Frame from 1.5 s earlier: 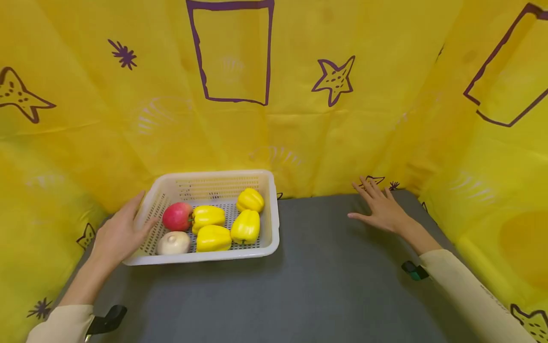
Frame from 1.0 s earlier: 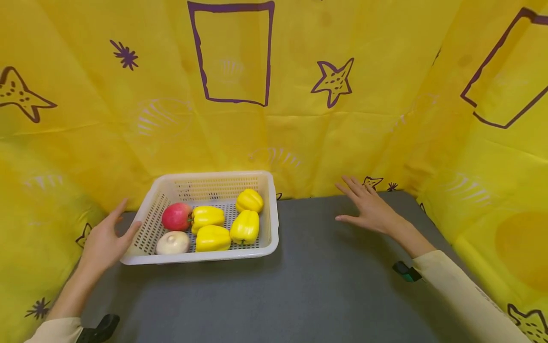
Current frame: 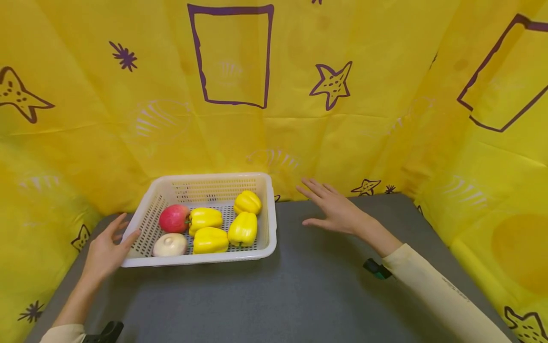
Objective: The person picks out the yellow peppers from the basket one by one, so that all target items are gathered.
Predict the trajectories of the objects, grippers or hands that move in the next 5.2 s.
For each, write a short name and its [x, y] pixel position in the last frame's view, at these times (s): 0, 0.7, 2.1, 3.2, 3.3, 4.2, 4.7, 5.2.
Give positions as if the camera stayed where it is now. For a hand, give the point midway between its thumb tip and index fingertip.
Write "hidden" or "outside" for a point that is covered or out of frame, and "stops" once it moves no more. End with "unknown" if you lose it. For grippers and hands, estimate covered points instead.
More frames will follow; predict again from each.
yellow bell pepper: [243, 229] [243, 229] [243, 229] [238, 233] [238, 231] [249, 205] [270, 186] [282, 187]
right hand: [297, 207] [266, 208] [229, 235] [230, 230] [230, 229] [247, 206] [266, 190] [279, 189]

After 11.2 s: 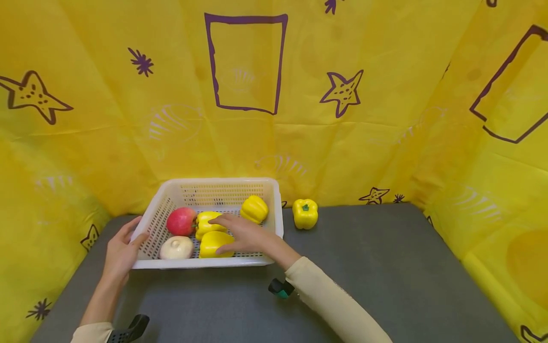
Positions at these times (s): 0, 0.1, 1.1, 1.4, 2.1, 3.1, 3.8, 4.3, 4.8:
yellow bell pepper: [216, 245] [216, 245] [212, 246] [213, 245] [218, 235] [239, 208] [271, 187] [296, 184] [318, 189]
right hand: [208, 240] [206, 241] [201, 249] [204, 249] [211, 235] [238, 206] [274, 184] [304, 181] [324, 186]

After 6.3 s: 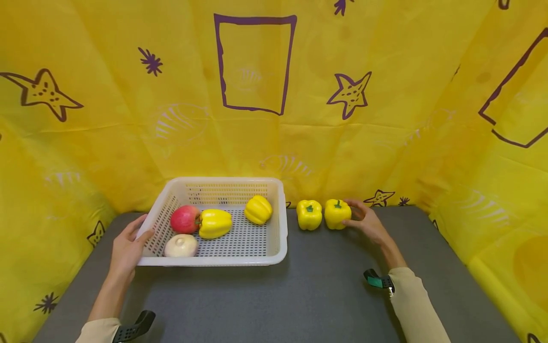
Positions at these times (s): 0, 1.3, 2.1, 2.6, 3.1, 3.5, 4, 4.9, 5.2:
right hand: [341, 211] [342, 214] [336, 185] [307, 176] [280, 179] [262, 185] [250, 188] [246, 204] [245, 205]

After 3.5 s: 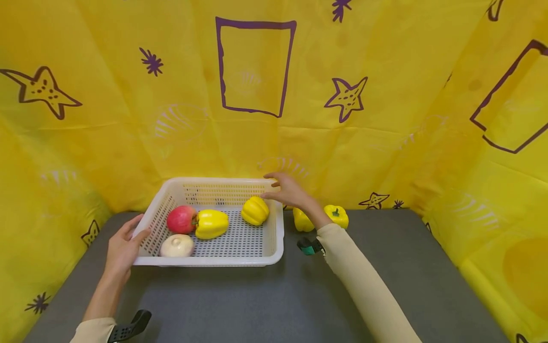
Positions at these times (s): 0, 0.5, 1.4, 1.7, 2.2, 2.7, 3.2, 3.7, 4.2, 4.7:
yellow bell pepper: [255, 211] [255, 211] [254, 213] [254, 213] [252, 211] [249, 198] [249, 191] [253, 185] [266, 181] [275, 184]
right hand: [259, 186] [248, 189] [243, 205] [243, 206] [241, 204] [240, 192] [242, 185] [247, 180] [266, 177] [279, 180]

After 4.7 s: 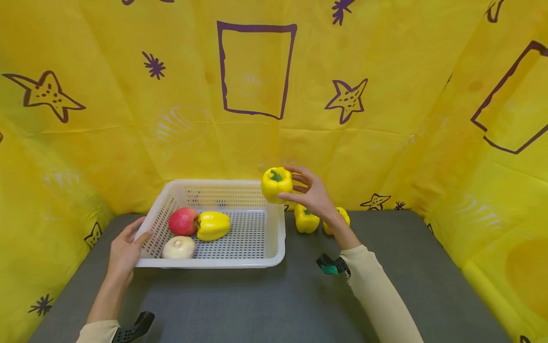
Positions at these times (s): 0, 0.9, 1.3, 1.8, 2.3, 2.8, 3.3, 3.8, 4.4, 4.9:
yellow bell pepper: [277, 185] [331, 196] [349, 200] [364, 207] [364, 220] stops
right hand: [280, 181] [336, 191] [355, 195] [369, 204] [367, 215] [367, 218] [369, 216] [369, 205] [344, 193] [319, 188]

